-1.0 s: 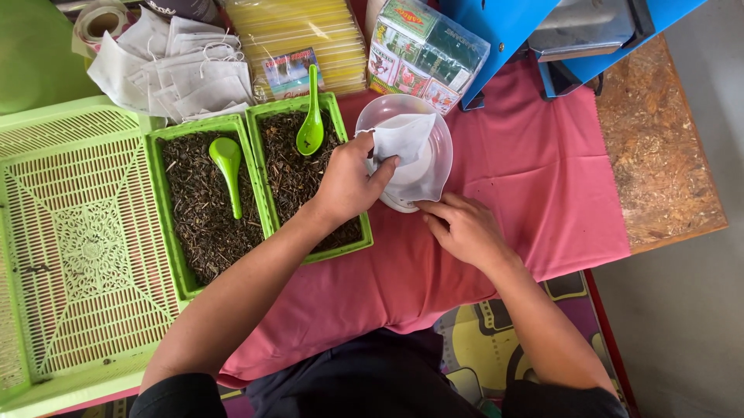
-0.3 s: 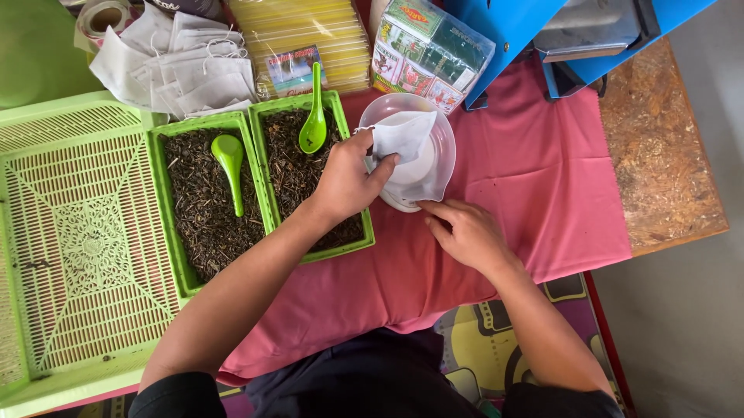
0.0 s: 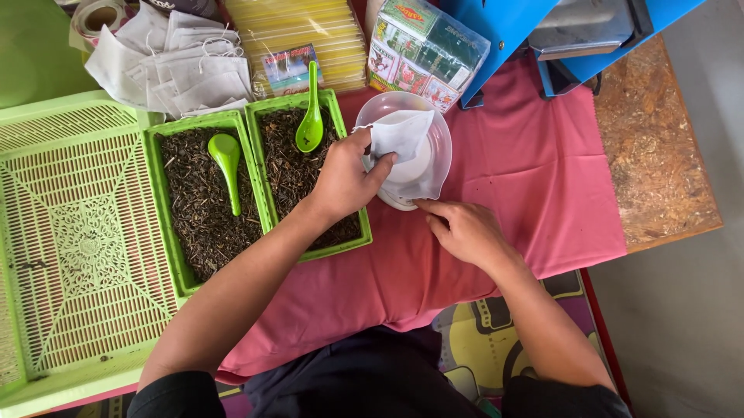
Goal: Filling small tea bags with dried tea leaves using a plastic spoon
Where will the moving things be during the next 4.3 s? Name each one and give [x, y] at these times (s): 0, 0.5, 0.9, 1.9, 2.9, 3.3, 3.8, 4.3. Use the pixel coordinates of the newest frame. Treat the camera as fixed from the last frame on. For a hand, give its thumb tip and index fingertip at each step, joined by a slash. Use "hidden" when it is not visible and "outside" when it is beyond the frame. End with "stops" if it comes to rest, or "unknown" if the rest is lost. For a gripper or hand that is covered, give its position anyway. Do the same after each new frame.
white drawstring tea bag: [400, 134] [396, 133] [402, 134] [404, 127] [394, 119] [381, 110] stops
left hand: [392, 156]/[379, 149] [390, 156]/[378, 148] [395, 150]/[383, 144] [390, 136]/[380, 134] [373, 117]/[373, 110] [365, 117]/[351, 87] [346, 145]/[350, 179] [333, 142]/[316, 164]
right hand: [428, 218]/[413, 205] [440, 221]/[435, 211] [426, 160]/[435, 125] [426, 122]/[435, 124] [407, 113]/[406, 118] [410, 113]/[407, 92] [349, 179]/[348, 185] [329, 175]/[336, 181]

